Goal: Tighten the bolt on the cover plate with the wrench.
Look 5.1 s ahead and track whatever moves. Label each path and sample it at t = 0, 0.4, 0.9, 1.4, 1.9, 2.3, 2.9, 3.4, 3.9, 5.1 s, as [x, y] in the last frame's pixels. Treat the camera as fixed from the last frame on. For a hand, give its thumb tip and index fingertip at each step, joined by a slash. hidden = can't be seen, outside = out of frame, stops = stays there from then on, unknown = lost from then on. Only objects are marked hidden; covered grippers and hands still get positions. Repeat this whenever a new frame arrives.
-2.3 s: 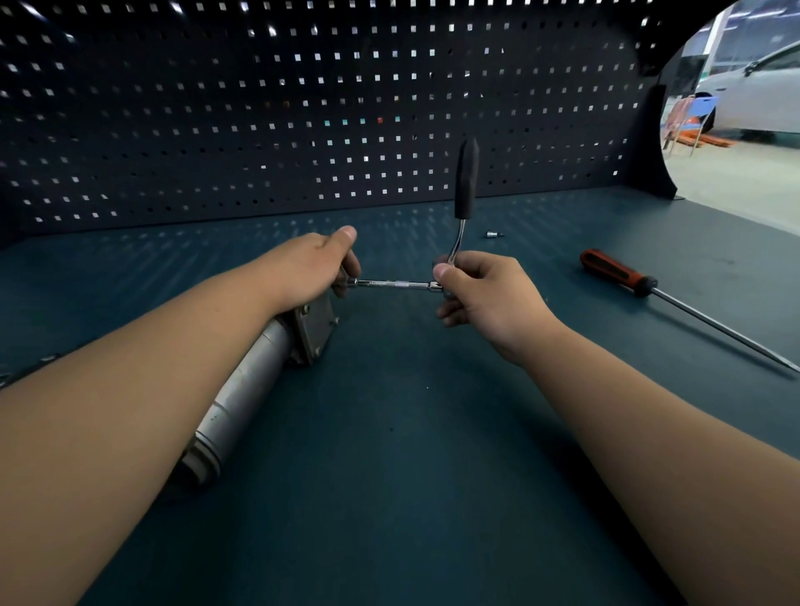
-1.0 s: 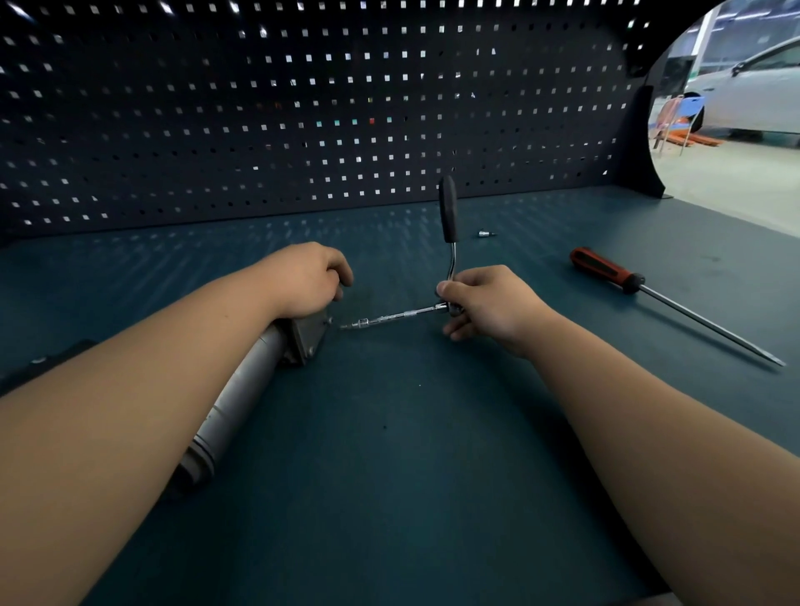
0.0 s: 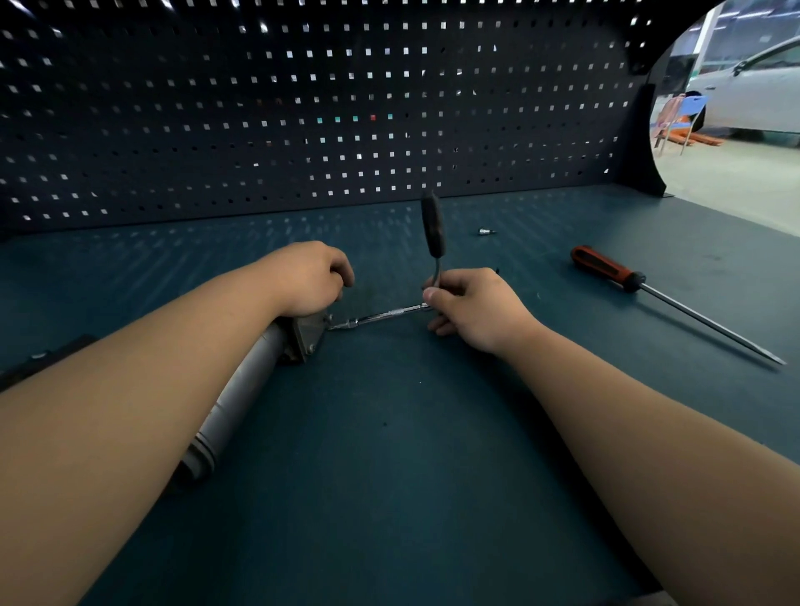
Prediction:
ratchet wrench with black handle: [436, 255] [438, 254] [446, 244] [440, 238] [452, 250] [457, 251] [451, 254] [456, 261] [426, 270] [437, 263]
chrome socket extension bar: [385, 315] [385, 313] [388, 305] [389, 307] [390, 314] [393, 315] [391, 318] [390, 310] [381, 305] [369, 304]
left hand: [331, 274]/[354, 284] [331, 274]/[355, 285] [336, 273]/[356, 284] [355, 308]/[352, 307] [342, 304]/[344, 302] [334, 306]/[338, 308] [345, 316]/[340, 308] [357, 313]/[351, 301] [351, 314]/[343, 305] [344, 265]/[347, 262]
right hand: [425, 290]/[424, 301] [426, 288]/[426, 300] [433, 278]/[431, 292] [432, 278]/[439, 301] [433, 292]/[443, 312] [437, 291]/[439, 310] [428, 296]/[439, 316] [434, 307]/[427, 297] [420, 275]/[429, 307] [409, 295]/[408, 287]

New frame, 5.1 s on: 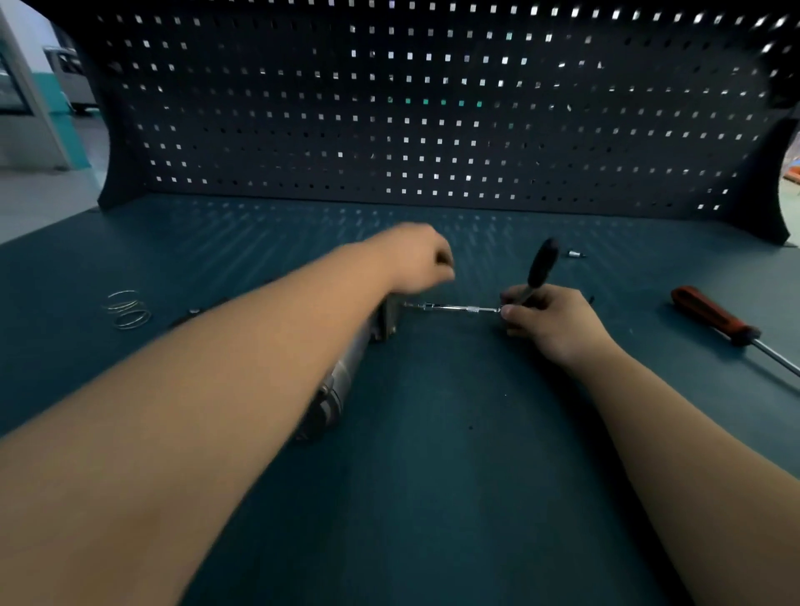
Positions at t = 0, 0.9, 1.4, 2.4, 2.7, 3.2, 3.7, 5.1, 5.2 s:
ratchet wrench with black handle: [536, 281] [562, 271] [565, 275] [571, 270] [576, 276] [570, 273] [576, 285] [569, 277] [572, 280]
chrome socket extension bar: [459, 309] [485, 323] [494, 326] [493, 325] [494, 322] [495, 326] [462, 324] stops
left hand: [445, 268]/[445, 265] [413, 264]/[380, 261] [474, 300]/[470, 301] [477, 326]/[466, 321] [477, 323]/[468, 320] [471, 313]/[450, 301] [539, 351]/[528, 322] [536, 328]/[517, 318] [537, 328]/[518, 318]
right hand: [501, 307]/[502, 299] [527, 323]/[527, 311] [537, 301]/[534, 326] [538, 313]/[550, 335] [547, 308]/[537, 313] [545, 296]/[545, 332] [541, 326]/[541, 334] [539, 329]/[537, 310] [541, 327]/[540, 310]

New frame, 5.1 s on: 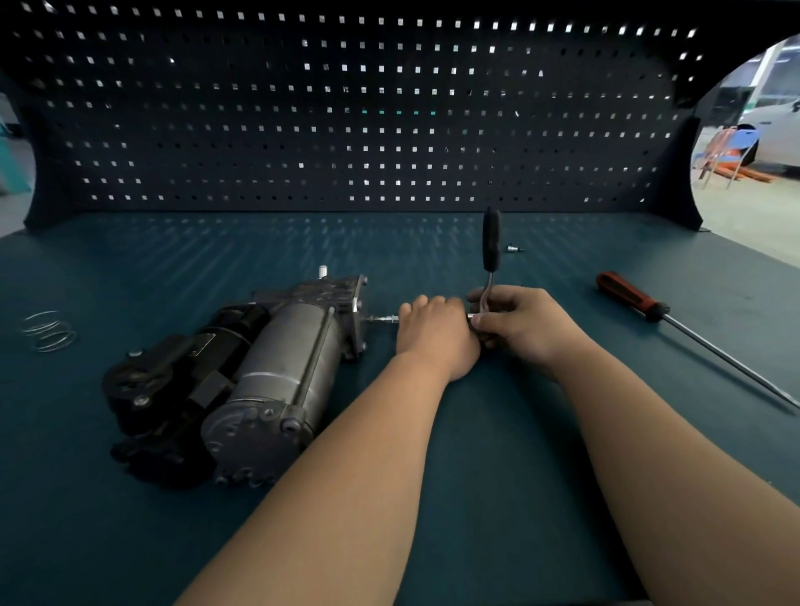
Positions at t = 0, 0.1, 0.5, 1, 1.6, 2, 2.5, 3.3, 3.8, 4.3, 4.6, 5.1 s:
ratchet wrench with black handle: [491, 269] [495, 271] [488, 283] [495, 260] [496, 316] [488, 284] [499, 306] [496, 296] [495, 270] [497, 269] [491, 288] [497, 271]
right hand: [469, 320]/[466, 302] [472, 318]/[468, 301] [477, 300]/[484, 331] [474, 301]/[480, 326] [474, 333]/[471, 315] [479, 290]/[486, 330] [469, 327]/[472, 309] [469, 324]/[468, 309] [474, 303]/[482, 335] [469, 313]/[474, 318] [476, 298]/[481, 337] [469, 312]/[474, 311]

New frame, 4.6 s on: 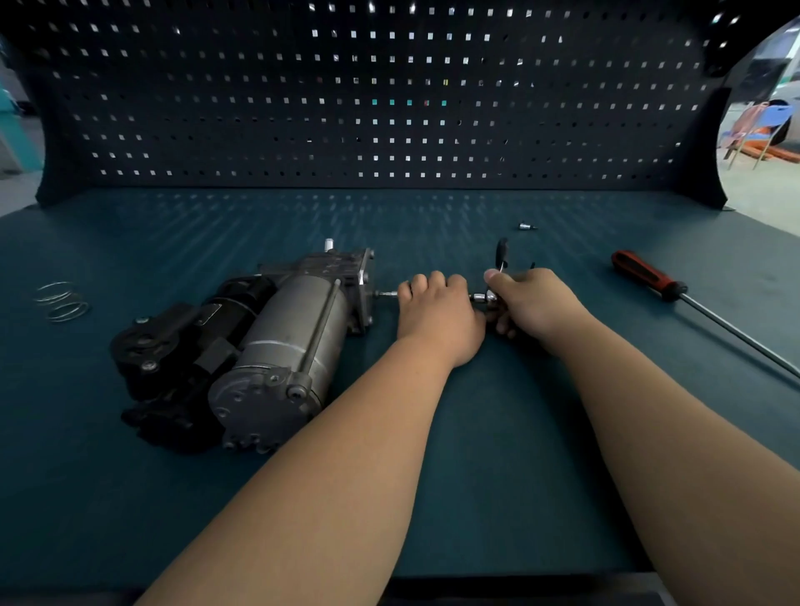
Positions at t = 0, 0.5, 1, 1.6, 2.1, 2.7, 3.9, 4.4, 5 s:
ratchet wrench with black handle: [501, 264] [509, 245] [502, 247] [503, 237] [499, 256] [501, 253] [529, 266] [506, 248] [506, 247]
chrome socket extension bar: [394, 294] [395, 294] [396, 294] [392, 294] [392, 292] [430, 295] [445, 296] stops
left hand: [475, 302]/[456, 287] [477, 300]/[454, 286] [468, 302]/[452, 285] [473, 301]/[452, 288] [476, 304]/[451, 284] [376, 272]/[344, 241] [424, 297]/[402, 296] [423, 290]/[408, 292] [401, 293]/[397, 292]
right hand: [486, 273]/[490, 313] [478, 288]/[483, 287] [479, 290]/[474, 281] [479, 274]/[490, 313] [471, 285]/[472, 289] [473, 287]/[473, 294] [487, 297]/[481, 276] [491, 281]/[490, 303] [486, 280]/[495, 310]

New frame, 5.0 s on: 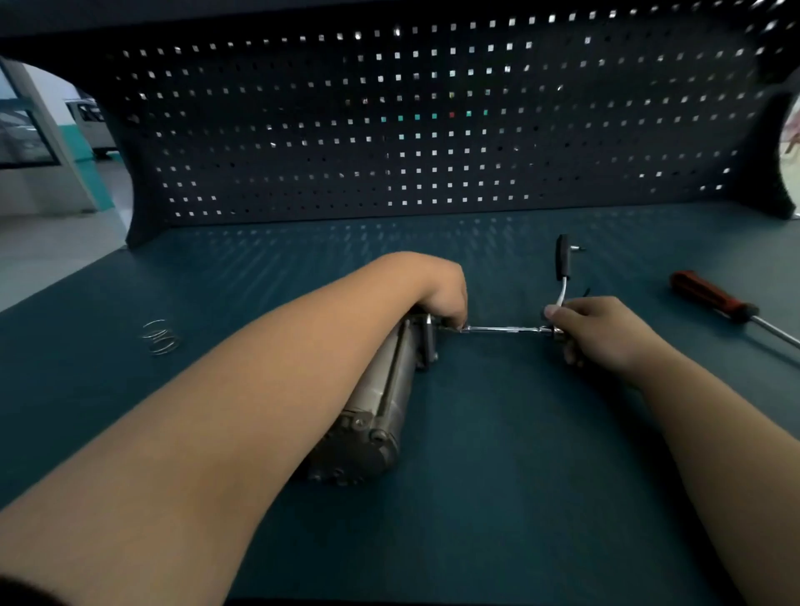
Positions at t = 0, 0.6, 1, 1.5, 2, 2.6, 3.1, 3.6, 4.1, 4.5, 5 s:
ratchet wrench with black handle: [564, 277] [561, 287] [584, 308] [568, 276] [560, 278] [559, 273] [563, 272] [565, 267] [558, 267] [563, 269] [549, 293]
left hand: [460, 324]/[455, 322] [482, 324]/[458, 325] [481, 320]/[454, 330] [480, 323]/[461, 322] [483, 321]/[459, 323] [476, 299]/[466, 326] [478, 301]/[452, 313] [470, 271]/[462, 302] [471, 291]/[460, 324] [473, 298]/[463, 325] [482, 316]/[455, 323]
right hand: [544, 310]/[554, 338] [544, 296]/[546, 334] [547, 329]/[536, 311] [545, 313]/[549, 338] [547, 296]/[550, 321] [545, 312]/[543, 327] [546, 305]/[544, 319] [548, 305]/[545, 317] [546, 303]/[541, 317] [544, 324]/[539, 321] [545, 299]/[550, 345]

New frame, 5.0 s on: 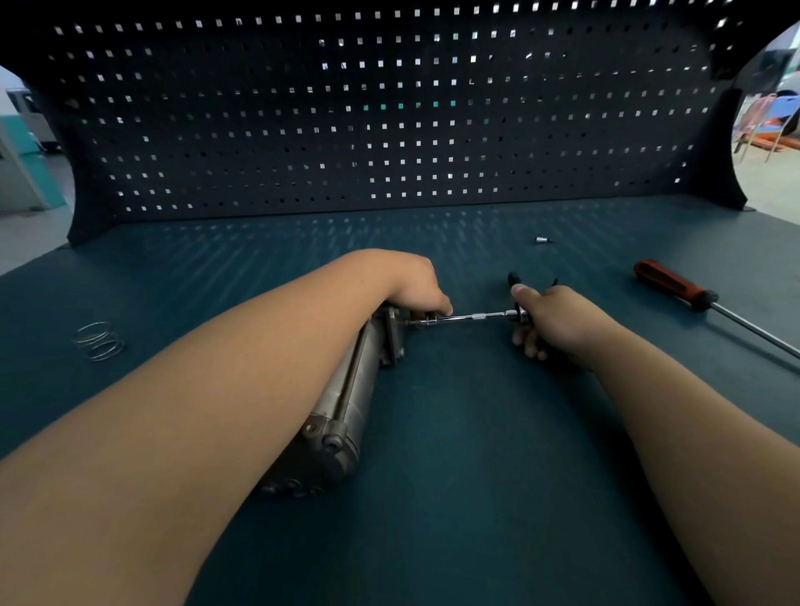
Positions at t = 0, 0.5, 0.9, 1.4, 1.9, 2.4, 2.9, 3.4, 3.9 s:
ratchet wrench with black handle: [515, 282] [551, 293] [521, 280] [537, 261] [545, 280] [532, 263] [547, 292] [538, 274] [535, 272]
right hand: [512, 289]/[517, 336] [511, 325]/[502, 310] [510, 295]/[515, 331] [509, 313]/[511, 321] [509, 317]/[504, 312] [504, 298]/[518, 319] [511, 326]/[507, 314] [502, 311]/[519, 325] [500, 308]/[513, 326]

